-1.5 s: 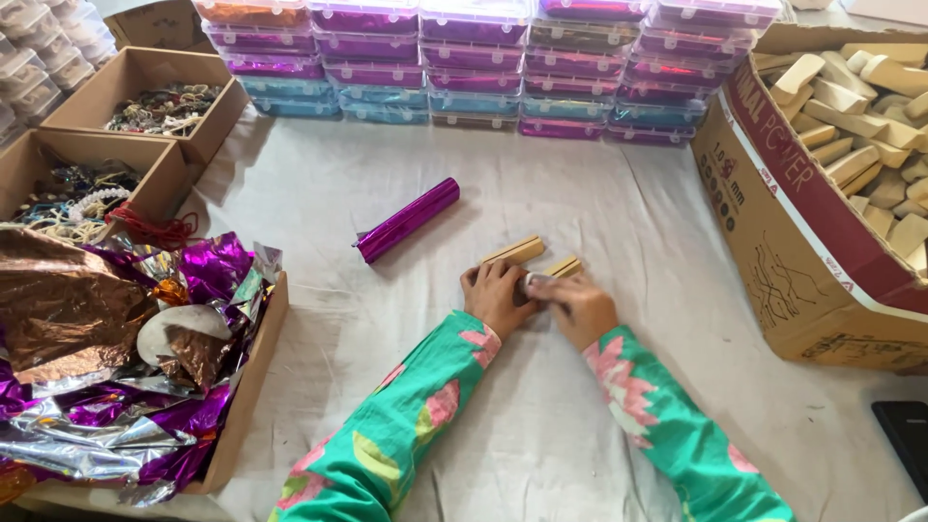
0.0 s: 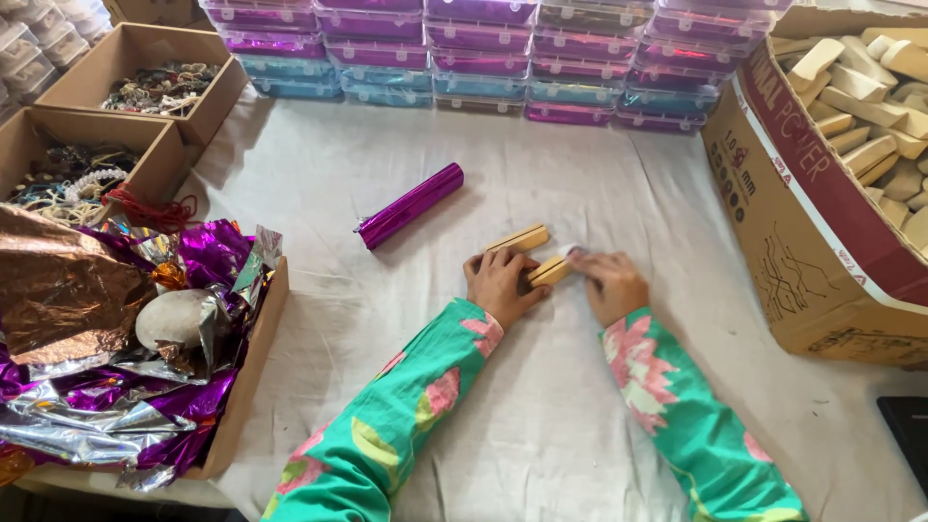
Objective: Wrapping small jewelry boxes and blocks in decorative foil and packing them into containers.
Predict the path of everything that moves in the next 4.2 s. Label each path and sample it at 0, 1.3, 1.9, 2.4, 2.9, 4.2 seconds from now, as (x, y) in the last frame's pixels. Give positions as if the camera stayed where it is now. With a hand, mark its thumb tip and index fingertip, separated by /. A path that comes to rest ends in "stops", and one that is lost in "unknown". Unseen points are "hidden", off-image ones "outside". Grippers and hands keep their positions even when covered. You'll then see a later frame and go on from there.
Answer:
small white sandpaper piece: (576, 254) (580, 247) (541, 271) (552, 265) (569, 252) (582, 245)
left hand: (547, 293)/(532, 266) (548, 291)/(533, 265) (544, 292)/(530, 265) (545, 292)/(532, 265) (539, 284)/(540, 257) (536, 288)/(531, 239)
right hand: (589, 279)/(567, 260) (597, 272)/(577, 255) (561, 293)/(537, 277) (573, 284)/(552, 268) (588, 276)/(573, 246) (593, 274)/(577, 248)

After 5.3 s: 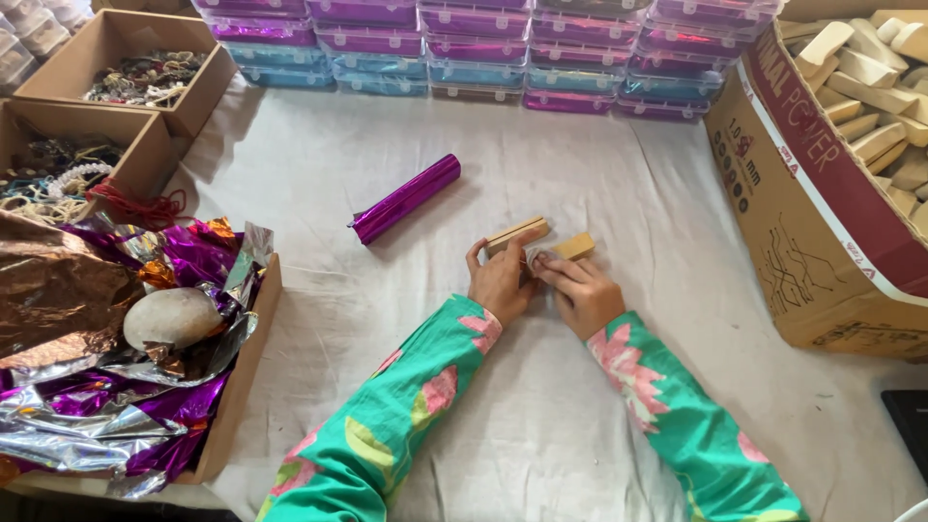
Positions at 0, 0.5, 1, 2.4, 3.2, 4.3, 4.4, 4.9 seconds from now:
small white sandpaper piece: (538, 260) (554, 255) (556, 251) (572, 253) (561, 249) (557, 247) (568, 241) (559, 258)
left hand: (535, 282)/(532, 232) (536, 282)/(534, 229) (535, 283)/(532, 231) (559, 293)/(552, 267) (551, 284)/(537, 240) (551, 289)/(532, 228) stops
right hand: (564, 286)/(542, 265) (578, 281)/(562, 266) (577, 278)/(553, 256) (585, 268)/(567, 249) (578, 281)/(560, 254) (582, 276)/(558, 255) (591, 270)/(568, 248) (578, 284)/(553, 263)

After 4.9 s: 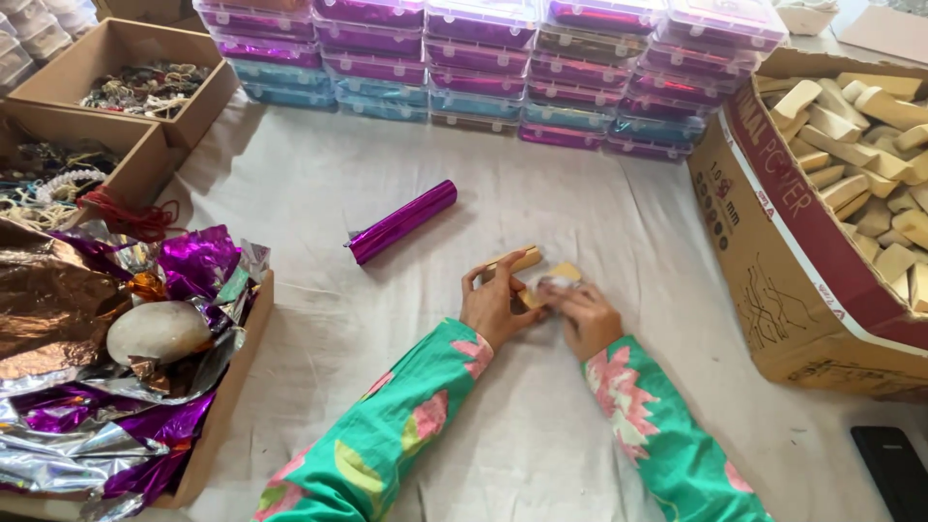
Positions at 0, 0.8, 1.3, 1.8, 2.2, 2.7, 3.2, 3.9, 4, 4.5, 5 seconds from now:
small white sandpaper piece: (551, 284) (551, 282) (540, 288) (542, 283) (542, 284) (549, 275) (551, 276) (555, 271) (560, 270) (533, 290) (525, 291)

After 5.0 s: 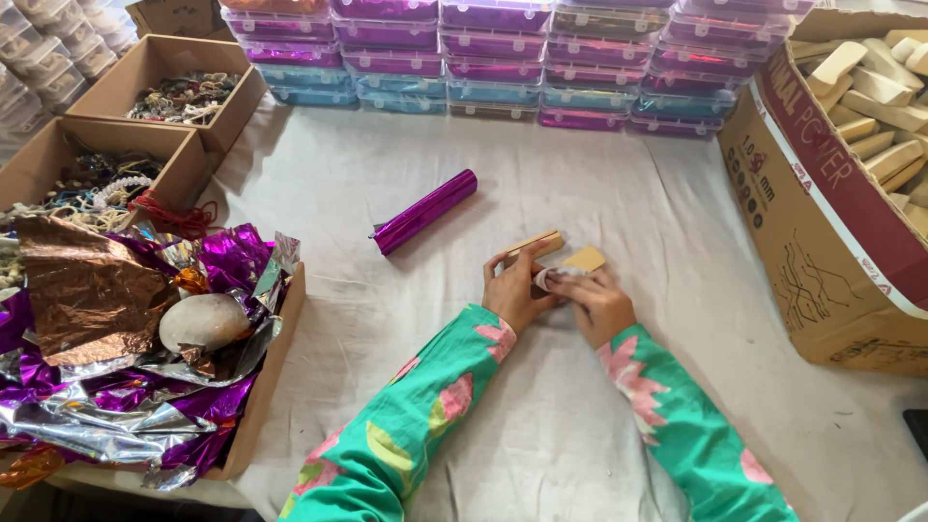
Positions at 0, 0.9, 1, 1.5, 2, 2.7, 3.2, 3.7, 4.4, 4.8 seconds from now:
small white sandpaper piece: (547, 277) (562, 270) (578, 255) (586, 251) (583, 256) (570, 261) (573, 258) (586, 253) (555, 269) (561, 268)
right hand: (579, 296)/(554, 280) (585, 294)/(558, 274) (602, 285)/(578, 260) (608, 283)/(586, 257) (606, 288)/(582, 262) (596, 290)/(567, 269) (599, 287)/(570, 265) (610, 281)/(585, 261) (584, 292)/(556, 272) (592, 295)/(562, 272)

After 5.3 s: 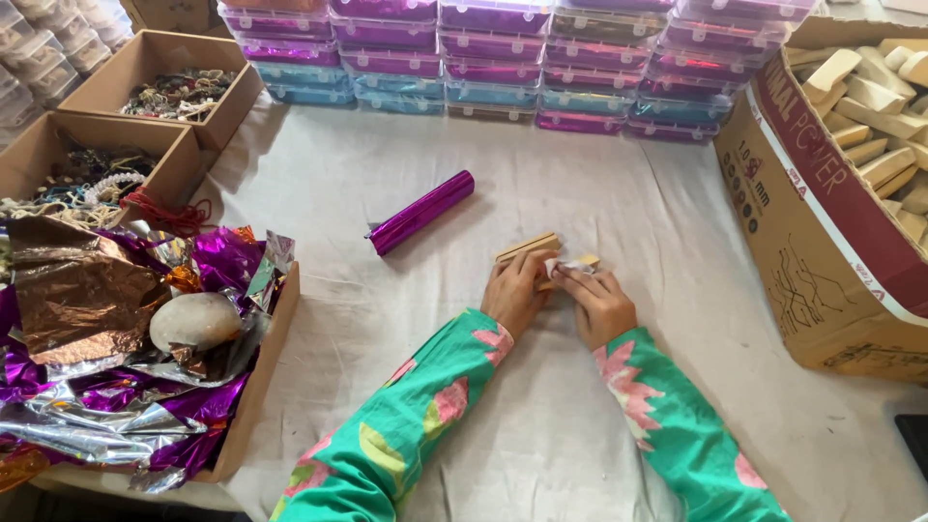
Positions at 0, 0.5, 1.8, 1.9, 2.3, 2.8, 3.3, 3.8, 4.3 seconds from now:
small white sandpaper piece: (558, 267) (550, 272) (585, 254) (556, 267) (572, 258) (555, 270) (557, 268) (584, 269) (584, 250)
right hand: (586, 295)/(563, 272) (577, 298)/(553, 278) (601, 283)/(577, 259) (582, 297)/(556, 275) (585, 292)/(561, 265) (577, 299)/(556, 275) (564, 296)/(547, 276) (590, 281)/(576, 251) (601, 282)/(584, 247)

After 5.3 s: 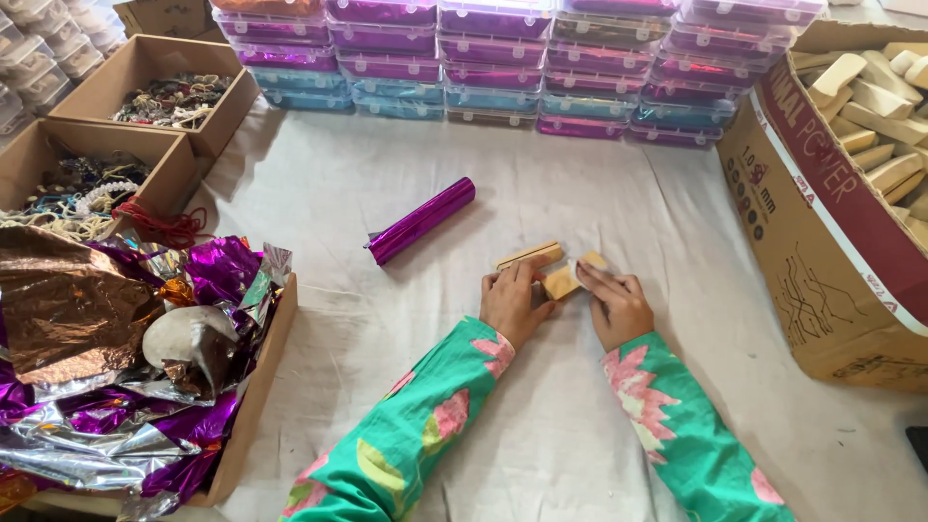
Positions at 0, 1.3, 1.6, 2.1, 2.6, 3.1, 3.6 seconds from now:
small white sandpaper piece: (581, 268) (558, 282) (562, 277) (561, 279) (545, 287) (572, 277) (572, 276)
left hand: (555, 307)/(545, 260) (550, 307)/(536, 272) (550, 305)/(534, 276) (554, 306)/(544, 281) (547, 305)/(530, 270) stops
right hand: (597, 296)/(578, 270) (579, 304)/(557, 280) (586, 305)/(563, 279) (583, 307)/(561, 279) (577, 314)/(553, 291) (585, 304)/(565, 278) (590, 305)/(568, 277)

